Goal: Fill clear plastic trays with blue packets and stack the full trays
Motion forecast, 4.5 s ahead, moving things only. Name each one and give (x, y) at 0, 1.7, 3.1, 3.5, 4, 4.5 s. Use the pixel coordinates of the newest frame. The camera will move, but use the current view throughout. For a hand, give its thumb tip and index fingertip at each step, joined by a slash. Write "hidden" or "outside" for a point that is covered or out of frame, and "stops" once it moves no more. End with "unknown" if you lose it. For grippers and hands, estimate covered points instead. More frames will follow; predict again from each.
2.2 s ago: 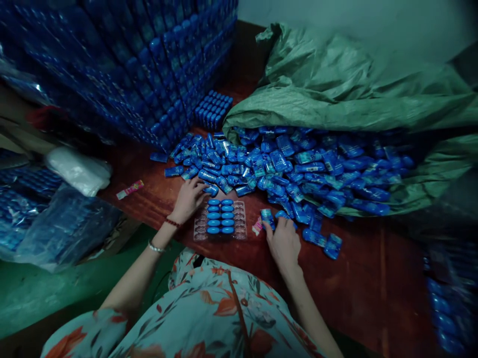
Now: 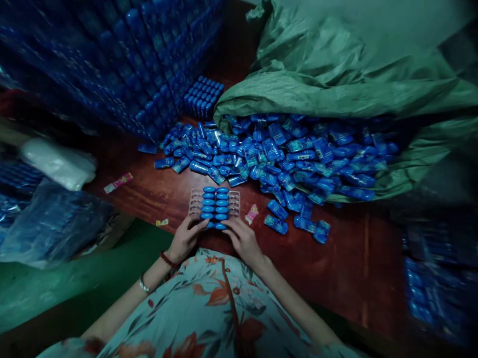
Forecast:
clear plastic tray with blue packets: (215, 207) (214, 231) (218, 212) stops
blue packet: (207, 224) (207, 255) (211, 228) stops
blue packet: (221, 226) (221, 253) (225, 229) stops
blue packet: hidden hidden (176, 168) (180, 189) (187, 192) (189, 193)
blue packet: hidden hidden (254, 198) (242, 192) (245, 196) (241, 195)
left hand: (199, 229)/(210, 220) (196, 242)/(185, 211) (202, 174)/(201, 164) (182, 191)/(181, 188) (185, 192)/(183, 189) (185, 192)/(185, 183)
right hand: (227, 229)/(219, 223) (231, 244)/(235, 216) (259, 202)/(255, 195) (247, 195)/(240, 190) (251, 193)/(251, 190) (246, 196)/(237, 191)

